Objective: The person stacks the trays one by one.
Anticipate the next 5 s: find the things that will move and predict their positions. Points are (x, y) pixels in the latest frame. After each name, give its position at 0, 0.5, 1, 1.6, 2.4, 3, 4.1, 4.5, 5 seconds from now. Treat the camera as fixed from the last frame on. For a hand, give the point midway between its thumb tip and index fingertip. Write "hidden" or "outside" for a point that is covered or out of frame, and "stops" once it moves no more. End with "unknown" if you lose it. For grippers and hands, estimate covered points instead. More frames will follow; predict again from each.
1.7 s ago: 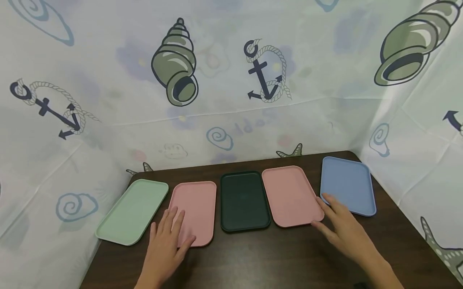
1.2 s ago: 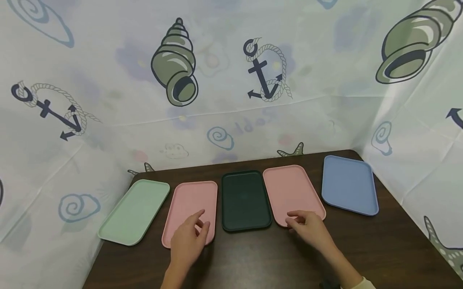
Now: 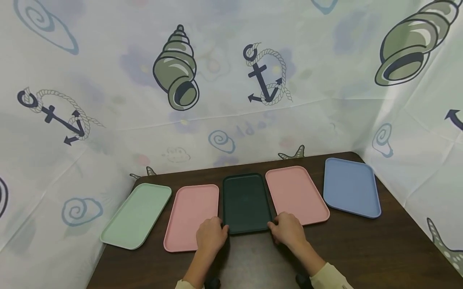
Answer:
left hand: (219, 226) (219, 228) (215, 228) (218, 231) (219, 231) (217, 230) (158, 240) stops
right hand: (264, 227) (262, 225) (261, 223) (263, 226) (263, 227) (264, 222) (210, 254) (208, 246) (207, 245)

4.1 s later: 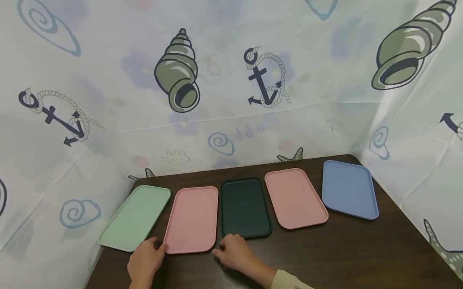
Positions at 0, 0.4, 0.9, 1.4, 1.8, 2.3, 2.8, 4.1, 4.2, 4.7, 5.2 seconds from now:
pink tray: (192, 218) (192, 218) (191, 219) (190, 222) (190, 219) (197, 210) (207, 206) (242, 202) stops
left hand: (157, 242) (159, 243) (159, 243) (161, 248) (161, 247) (169, 238) (178, 234) (213, 226) stops
right hand: (210, 256) (208, 247) (207, 246) (206, 241) (211, 234) (220, 225) (231, 221) (263, 220) stops

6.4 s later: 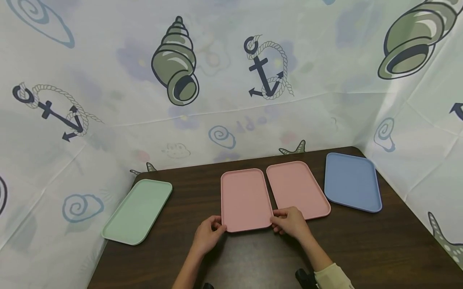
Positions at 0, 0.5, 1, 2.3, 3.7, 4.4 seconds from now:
left hand: (219, 222) (218, 222) (218, 226) (272, 240) (283, 219) (284, 223)
right hand: (265, 216) (265, 216) (266, 215) (326, 208) (324, 208) (330, 214)

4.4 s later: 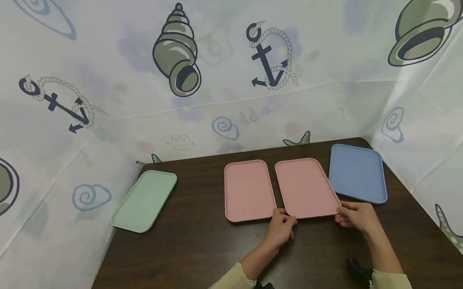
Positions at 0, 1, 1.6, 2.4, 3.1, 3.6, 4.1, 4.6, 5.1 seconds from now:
pink tray: (307, 188) (311, 176) (296, 171) (263, 171) (247, 179) (246, 182) (247, 183) stops
left hand: (286, 215) (287, 206) (272, 206) (239, 209) (224, 215) stops
right hand: (333, 206) (341, 198) (326, 194) (294, 190) (274, 197) (269, 201) stops

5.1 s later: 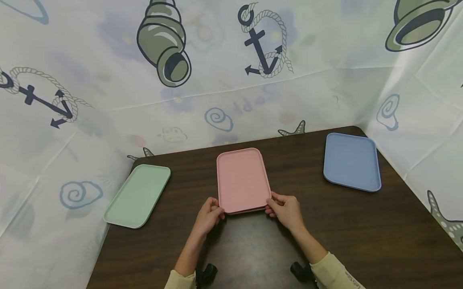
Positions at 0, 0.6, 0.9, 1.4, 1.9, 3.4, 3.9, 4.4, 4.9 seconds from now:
left hand: (216, 207) (216, 208) (216, 207) (217, 207) (218, 209) (248, 225) (270, 221) (285, 209) (296, 201)
right hand: (263, 196) (263, 198) (263, 198) (264, 198) (264, 199) (300, 204) (321, 203) (339, 201) (350, 199)

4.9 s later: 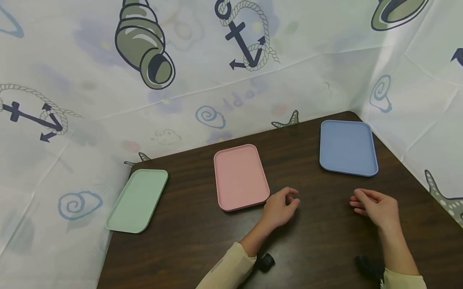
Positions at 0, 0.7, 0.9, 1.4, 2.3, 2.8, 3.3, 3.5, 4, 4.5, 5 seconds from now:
blue tray: (348, 148) (348, 148) (348, 148) (348, 148) (346, 147) (344, 151) stops
left hand: (291, 195) (302, 183) (304, 180) (310, 173) (317, 168) (316, 172) (314, 175) (313, 175) (315, 173) (314, 172) (311, 171)
right hand: (346, 189) (361, 178) (364, 175) (367, 170) (367, 171) (366, 175) (367, 182) stops

